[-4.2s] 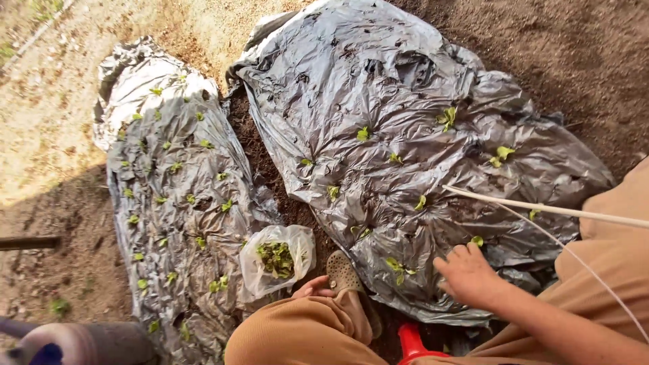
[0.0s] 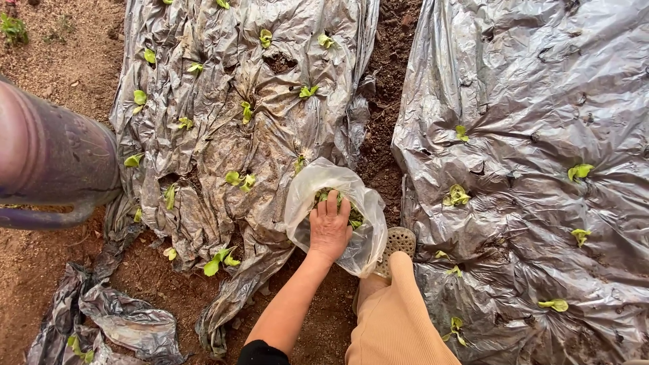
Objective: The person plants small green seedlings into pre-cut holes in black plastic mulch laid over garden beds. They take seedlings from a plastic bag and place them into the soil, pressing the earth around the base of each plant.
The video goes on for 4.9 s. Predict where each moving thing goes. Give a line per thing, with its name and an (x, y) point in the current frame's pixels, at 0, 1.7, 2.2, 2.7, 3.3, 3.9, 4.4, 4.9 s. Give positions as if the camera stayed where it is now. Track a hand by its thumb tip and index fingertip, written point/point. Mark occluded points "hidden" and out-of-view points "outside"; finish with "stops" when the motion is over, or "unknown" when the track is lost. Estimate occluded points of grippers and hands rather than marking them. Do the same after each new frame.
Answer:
small green seedling: hidden hidden (334, 222) (331, 232) (376, 242) (423, 226) (428, 225) (436, 211)
left hand: (348, 230)/(345, 204) (346, 228)/(338, 226) (339, 224)/(336, 222) (331, 229)/(329, 223) (373, 238)/(376, 234) (426, 245)/(427, 222) (441, 239)/(440, 223) (403, 220)/(402, 225)

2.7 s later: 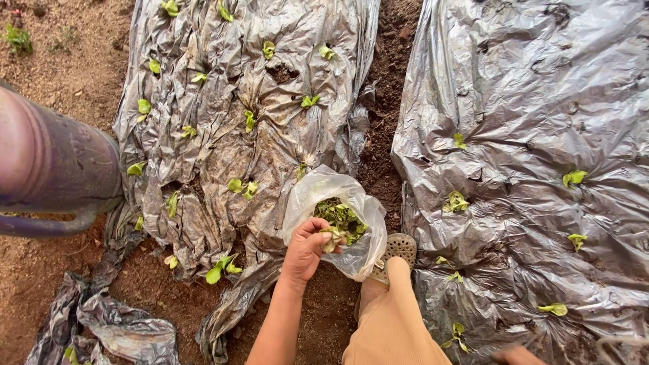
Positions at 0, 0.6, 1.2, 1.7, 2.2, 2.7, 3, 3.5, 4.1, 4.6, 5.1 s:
small green seedling: (332, 238) (377, 248) (423, 232) (427, 231) (435, 217) (500, 179) outside outside outside outside outside
left hand: (332, 235)/(330, 229) (374, 243)/(377, 239) (426, 250)/(426, 227) (440, 244)/(439, 228) (402, 226)/(402, 231) (505, 207)/(492, 192) outside outside outside outside outside

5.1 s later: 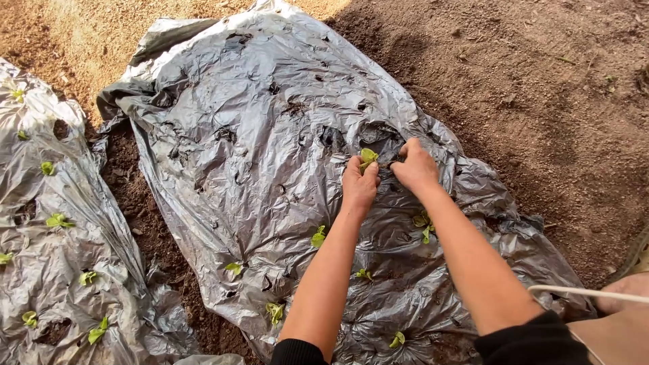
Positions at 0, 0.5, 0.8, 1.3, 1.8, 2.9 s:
small green seedling: (367, 158) (369, 157) (372, 157) (377, 154) (387, 154) (388, 162)
right hand: (396, 166)/(401, 155) (400, 177)/(388, 169) (398, 179)/(388, 172) (395, 179)/(392, 164) (395, 179)/(392, 167) (390, 181)/(391, 172)

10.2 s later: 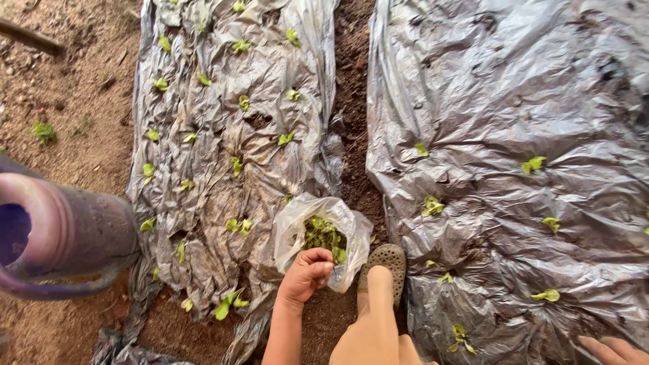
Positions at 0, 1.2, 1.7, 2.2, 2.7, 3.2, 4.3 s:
small green seedling: (336, 257) outside outside (578, 121) (478, 65) (481, 82) (490, 90)
left hand: (333, 265)/(332, 260) outside outside (605, 147)/(600, 140) (497, 79)/(494, 75) (493, 87)/(495, 84) (495, 93)/(493, 90)
right hand: outside/(577, 336) outside outside outside (597, 287)/(611, 270) (519, 116)/(522, 106) (524, 114)/(512, 111)

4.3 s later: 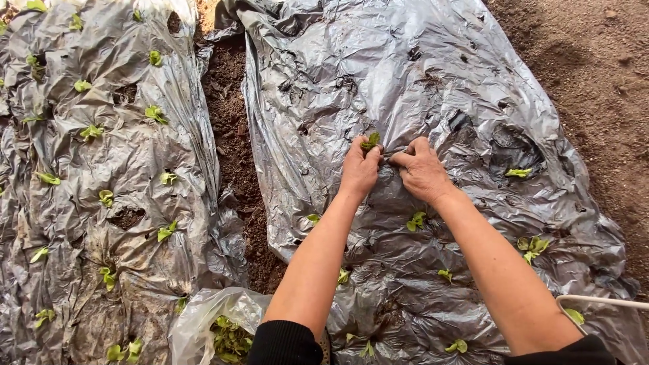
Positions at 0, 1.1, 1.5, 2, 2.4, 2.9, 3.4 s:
small green seedling: (371, 142) (386, 148) (387, 153) (389, 156) (388, 154) (389, 157) (386, 159)
left hand: (374, 148)/(372, 144) (386, 155)/(382, 150) (387, 161)/(383, 156) (383, 163)/(383, 159) (383, 163)/(383, 159) (386, 166)/(385, 159) (351, 174)/(340, 138)

